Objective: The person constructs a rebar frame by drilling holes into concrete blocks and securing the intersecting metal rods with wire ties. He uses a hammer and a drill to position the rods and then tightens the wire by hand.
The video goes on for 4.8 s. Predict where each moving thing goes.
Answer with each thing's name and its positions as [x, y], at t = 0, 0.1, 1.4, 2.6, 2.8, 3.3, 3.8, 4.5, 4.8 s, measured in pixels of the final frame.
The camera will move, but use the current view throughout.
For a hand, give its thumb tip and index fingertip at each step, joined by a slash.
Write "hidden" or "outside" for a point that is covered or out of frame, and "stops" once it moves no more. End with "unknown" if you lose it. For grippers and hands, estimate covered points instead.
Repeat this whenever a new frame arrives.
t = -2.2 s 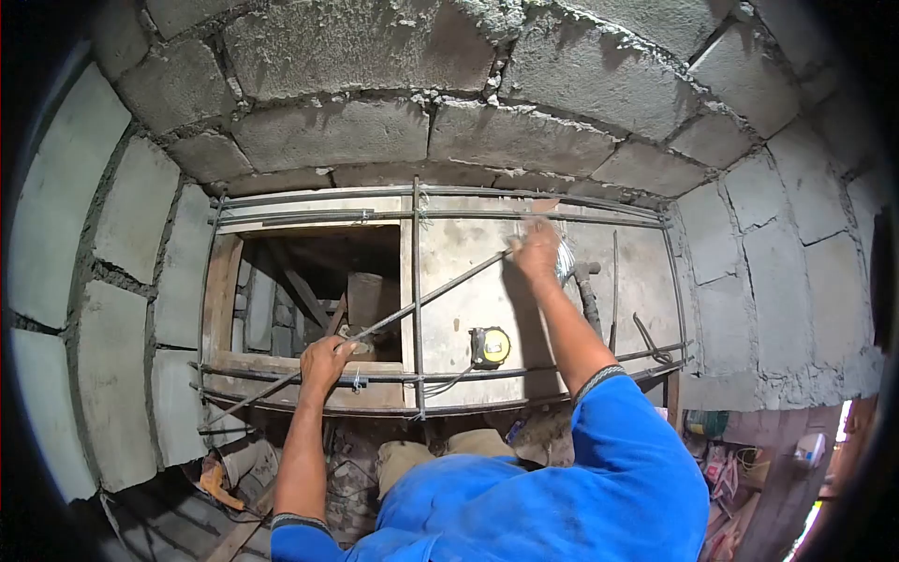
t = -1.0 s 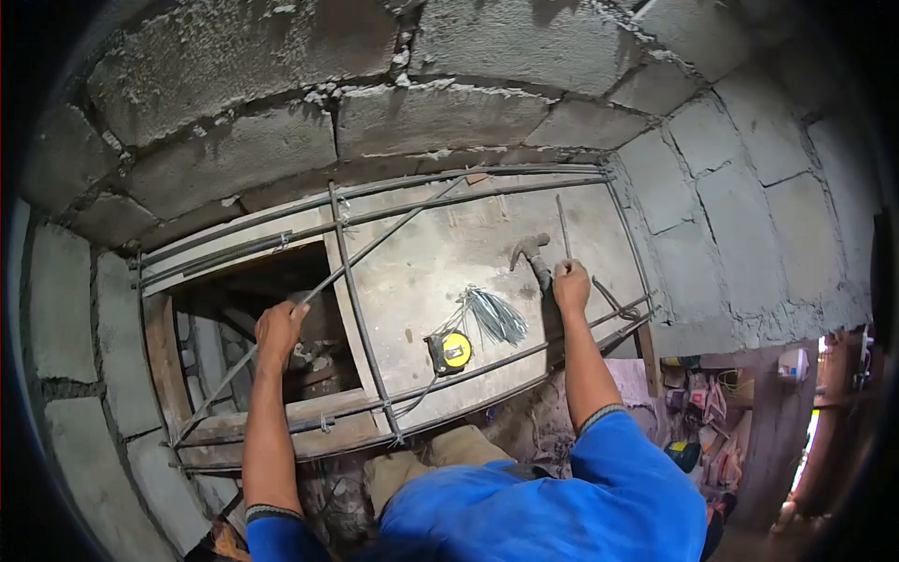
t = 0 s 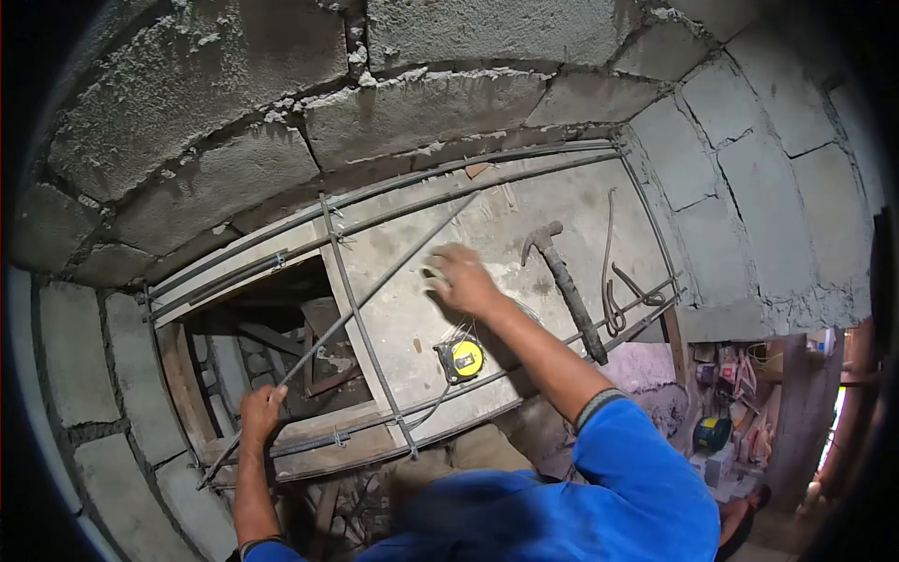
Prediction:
straight steel rebar rod: [337, 325] [347, 333] [441, 257] [478, 258] [482, 256] [485, 257] [488, 256] [447, 284] [422, 303]
claw hammer: [567, 288] [567, 288] [568, 288] [568, 307] [568, 307] [568, 307] [568, 307] [568, 307] [578, 309]
long hooked steel bar: [607, 263] [607, 263] [607, 263] [624, 269] [632, 260] stops
left hand: [283, 387]/[274, 399] [290, 392]/[280, 404] [324, 310]/[317, 301] [346, 308]/[330, 308] [344, 312]/[331, 301] [288, 330]/[277, 336] [304, 329]/[296, 333] [303, 336]/[306, 330] [317, 343]/[317, 323]
right hand: [435, 282]/[431, 264] [408, 295]/[405, 275] [559, 302]/[578, 295] [607, 295]/[619, 293] [584, 262]/[588, 243] [574, 235]/[567, 229] [586, 233]/[580, 226] [572, 292]/[585, 279] [574, 314]/[580, 305]

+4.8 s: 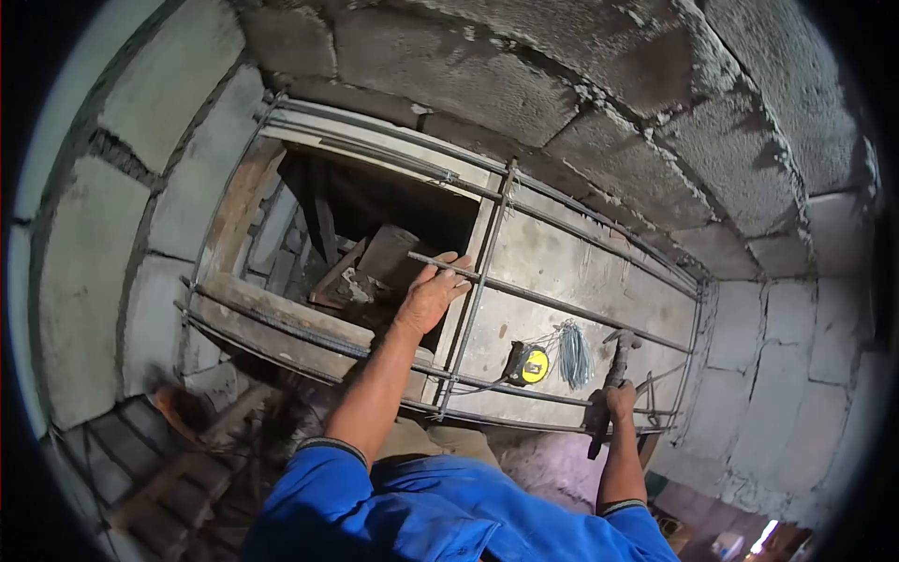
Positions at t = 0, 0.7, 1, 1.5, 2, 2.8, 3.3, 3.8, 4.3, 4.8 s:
straight steel rebar rod: [562, 303] [546, 320] [537, 315] stops
claw hammer: [612, 386] [490, 246] [380, 204] [375, 212] [359, 212] [334, 189] [337, 198] [322, 196] [336, 191] [349, 193]
left hand: [448, 270]/[454, 254] [484, 295]/[471, 280] [487, 293]/[473, 277] [486, 294]/[474, 278] [486, 296]/[474, 284] [486, 296]/[476, 282] stops
right hand: [610, 388]/[615, 385] [503, 267]/[490, 241] [388, 221]/[365, 198] [387, 227]/[393, 221] [362, 229]/[342, 208] [341, 221]/[356, 211] [345, 228]/[333, 216] [334, 217]/[330, 204] [356, 220]/[354, 208] [363, 214]/[374, 207]

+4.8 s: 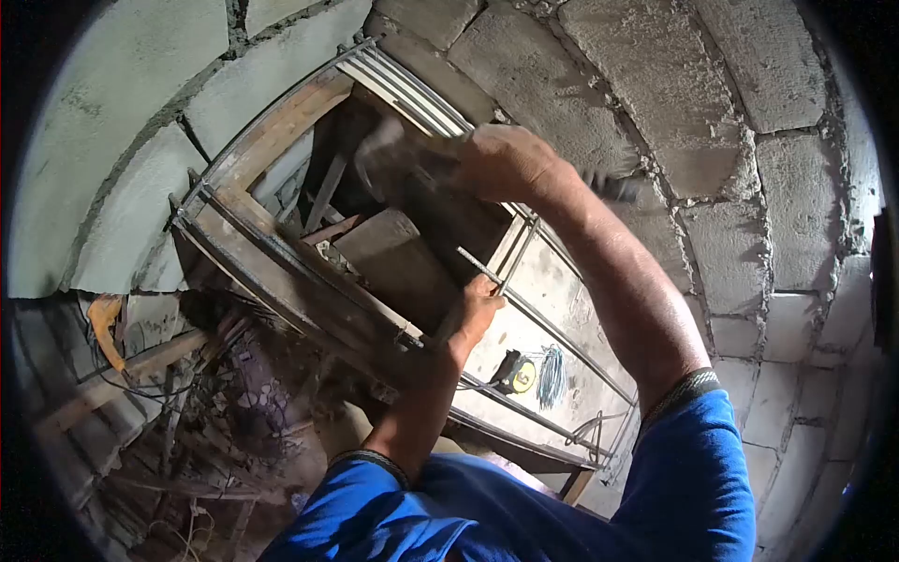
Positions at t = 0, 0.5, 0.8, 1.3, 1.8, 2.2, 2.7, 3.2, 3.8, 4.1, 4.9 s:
straight steel rebar rod: [545, 325] [531, 320] [534, 330] [526, 326] [531, 332] [524, 327] [525, 325] [524, 324] [528, 324] [528, 323] [536, 328]
bundle of silver tie wires: [551, 375] [551, 375] [551, 375] [551, 375] [551, 375] [551, 375] [550, 361] [558, 375] [562, 371] [560, 368] [585, 391]
claw hammer: [471, 157] [609, 249] [640, 379] [595, 443] [607, 434] [618, 426] stops
left hand: [504, 301]/[501, 282] [508, 302]/[504, 289] [508, 294]/[496, 276] [504, 269]/[503, 250] [507, 303]/[493, 285] [510, 302]/[492, 288] [505, 300]/[494, 278] [505, 299]/[498, 275] [506, 295]/[502, 269] [498, 283]/[495, 260] [581, 380]/[602, 341]
right hand: [471, 182]/[477, 181] [575, 267]/[567, 223] [604, 395]/[622, 372] [563, 444]/[582, 435] [572, 430]/[586, 423] [582, 412]/[590, 407] [567, 363]/[567, 359] [578, 369]/[580, 366] [589, 359]/[584, 360] [587, 358]/[586, 361] [601, 388]/[604, 385]

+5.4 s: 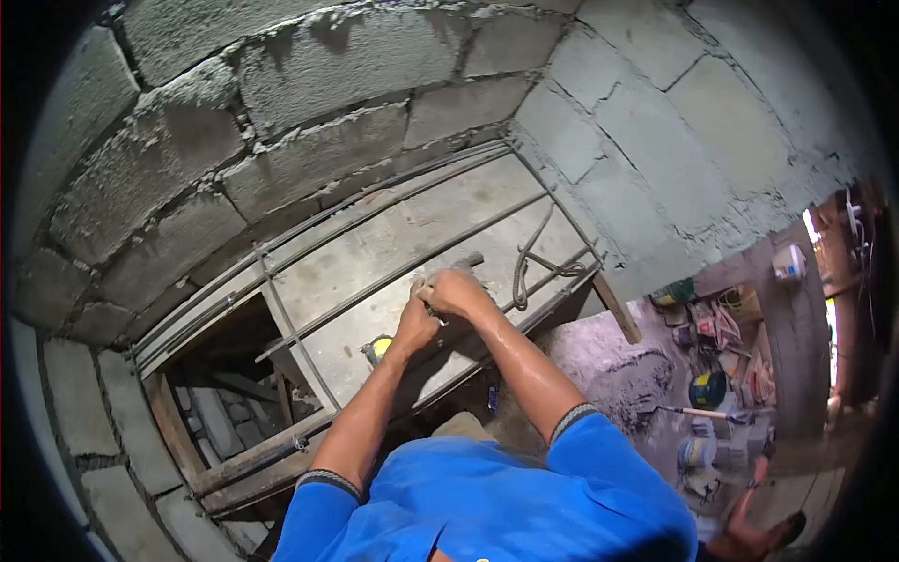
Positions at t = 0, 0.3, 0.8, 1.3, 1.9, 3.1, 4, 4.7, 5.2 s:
bundle of silver tie wires: [430, 302] [447, 322] [438, 295] [411, 301] stops
single thin tie wire: hidden hidden [463, 201] [397, 350] [336, 357] [326, 384] [315, 324] [291, 338] [296, 331]
left hand: [443, 311]/[422, 273] [452, 318]/[429, 279] [437, 278]/[425, 268] [388, 323]/[399, 320] [322, 356]/[318, 338] [306, 374]/[315, 373] [285, 347]/[287, 344] [290, 353]/[287, 334] [296, 355]/[290, 343]
right hand: [424, 291]/[437, 290] [437, 300]/[445, 293] [482, 201]/[496, 204] [381, 299]/[390, 299] [341, 355]/[345, 371] [339, 381]/[345, 392] [323, 329]/[331, 326] [297, 330]/[301, 330] [302, 325]/[305, 322]

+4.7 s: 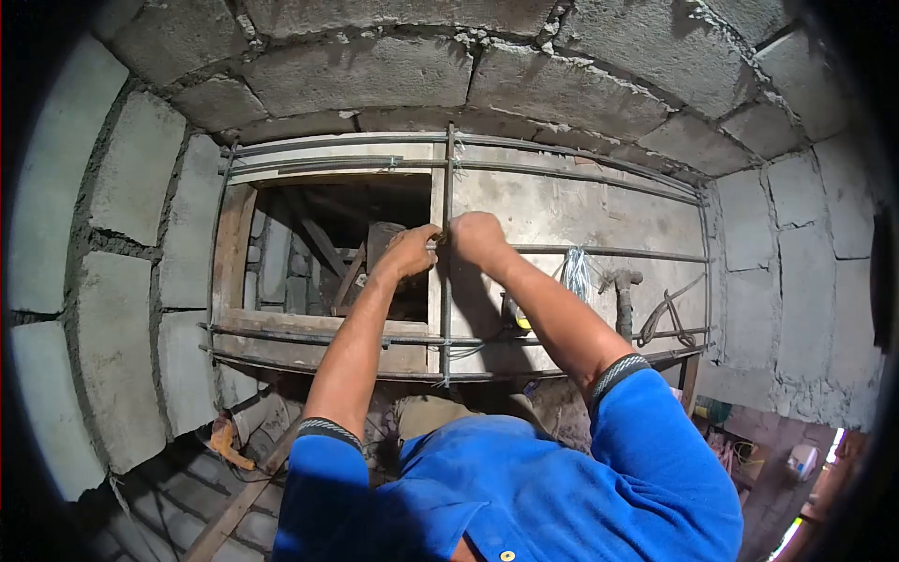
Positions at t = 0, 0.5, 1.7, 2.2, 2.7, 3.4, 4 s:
long hooked steel bar: [664, 305] [664, 305] [664, 305] [664, 305] [683, 295] [687, 313] [574, 235]
left hand: [433, 253]/[438, 232] [442, 259]/[439, 243] [440, 245]/[442, 222] [447, 244]/[454, 234] [441, 250]/[455, 229] [440, 249]/[454, 235] [441, 270]/[442, 212]
right hand: [459, 236]/[461, 238] [467, 235]/[468, 233] [459, 230]/[465, 234] [441, 263]/[446, 259] [648, 291]/[664, 291] [679, 331]/[684, 330] [626, 280]/[627, 264]

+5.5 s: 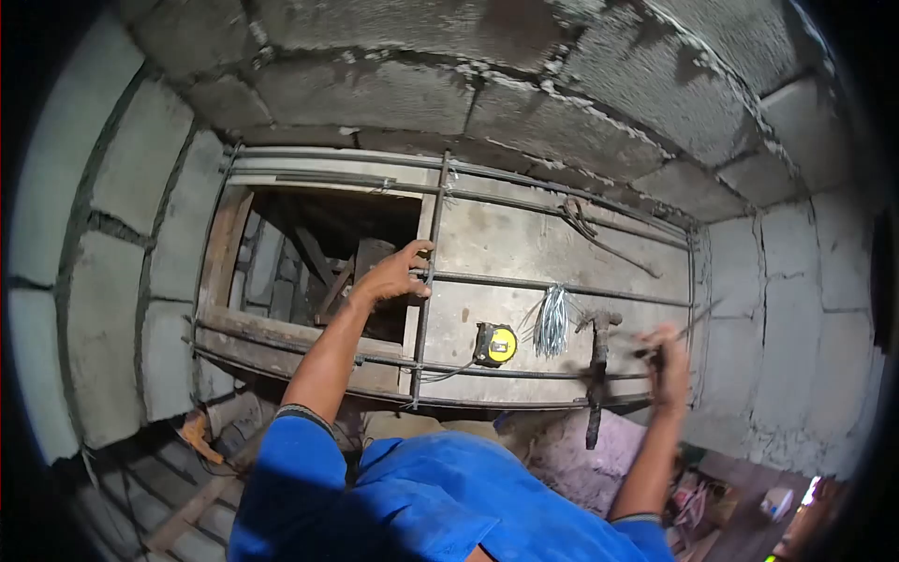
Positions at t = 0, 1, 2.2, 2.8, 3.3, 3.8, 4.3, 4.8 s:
short bent wire-twisting tool: [674, 334] [439, 276] [440, 242] [507, 277] [465, 331] [383, 293] [361, 278] [385, 225]
left hand: [427, 296]/[429, 246] [427, 293]/[420, 236] [430, 285]/[432, 269] [427, 278]/[421, 262] [427, 277]/[423, 272] [400, 248]/[402, 234] [332, 298]/[346, 293] [332, 205]/[350, 207]
right hand: [669, 332]/[657, 331] [473, 290]/[444, 271] [456, 229]/[452, 214] [530, 243]/[532, 265] [477, 341]/[498, 337] [367, 312]/[360, 329] [346, 289]/[358, 288] [509, 258]/[510, 274]

